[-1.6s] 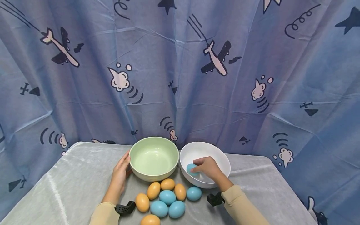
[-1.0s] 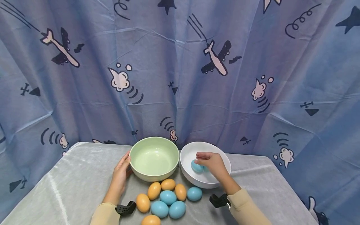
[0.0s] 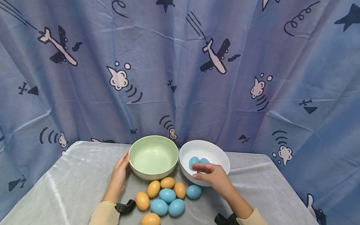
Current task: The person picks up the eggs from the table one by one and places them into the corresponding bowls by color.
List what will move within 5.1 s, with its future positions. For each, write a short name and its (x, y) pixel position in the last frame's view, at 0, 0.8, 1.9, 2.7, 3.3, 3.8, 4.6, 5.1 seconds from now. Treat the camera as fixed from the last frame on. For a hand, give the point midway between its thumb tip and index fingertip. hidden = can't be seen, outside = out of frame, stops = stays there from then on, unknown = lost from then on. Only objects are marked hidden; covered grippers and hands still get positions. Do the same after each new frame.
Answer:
blue egg: (177, 207) (177, 207) (177, 207) (177, 207) (176, 209) (176, 209) (175, 208) (180, 192)
right hand: (199, 170) (190, 187) (184, 198) (181, 201) (182, 205) (181, 206) (180, 208) (184, 191)

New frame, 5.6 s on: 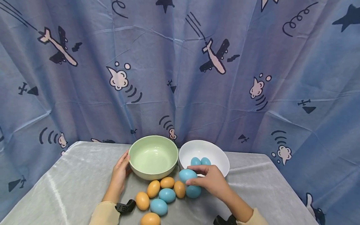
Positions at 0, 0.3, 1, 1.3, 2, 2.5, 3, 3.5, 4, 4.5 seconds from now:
blue egg: (188, 176) (191, 170) (195, 164) (195, 165) (194, 166) (192, 168) stops
right hand: (192, 175) (196, 168) (200, 162) (201, 163) (199, 165) (197, 167) (197, 169) (197, 170) (197, 162) (201, 161)

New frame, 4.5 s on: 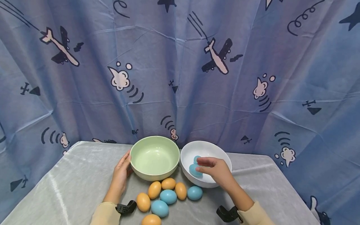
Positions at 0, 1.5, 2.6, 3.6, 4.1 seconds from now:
right hand: (202, 162) (174, 212) outside outside outside

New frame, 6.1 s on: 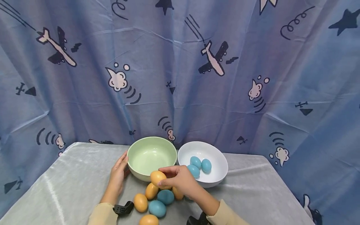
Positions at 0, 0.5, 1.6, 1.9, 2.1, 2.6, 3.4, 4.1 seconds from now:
orange egg: (159, 179) (155, 164) (151, 157) (149, 159) (149, 160) (149, 163) (149, 167) (147, 167)
right hand: (164, 176) (161, 162) (156, 155) (155, 157) (155, 159) (154, 162) stops

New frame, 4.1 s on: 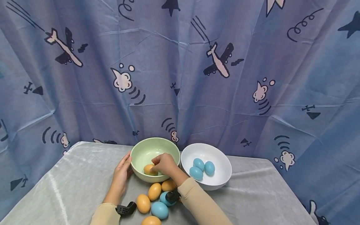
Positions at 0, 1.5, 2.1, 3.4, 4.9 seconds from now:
right hand: (157, 166) (166, 185) (161, 204) (156, 218) outside

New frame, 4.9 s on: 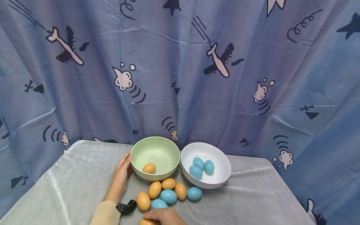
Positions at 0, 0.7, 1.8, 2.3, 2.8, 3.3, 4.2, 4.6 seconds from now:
orange egg: (149, 223) (149, 220) (157, 179) (156, 163) (152, 155) (152, 152) (151, 158) (151, 160)
right hand: (150, 223) (153, 219) (162, 177) (162, 161) (158, 152) (158, 151) (156, 157) (156, 159)

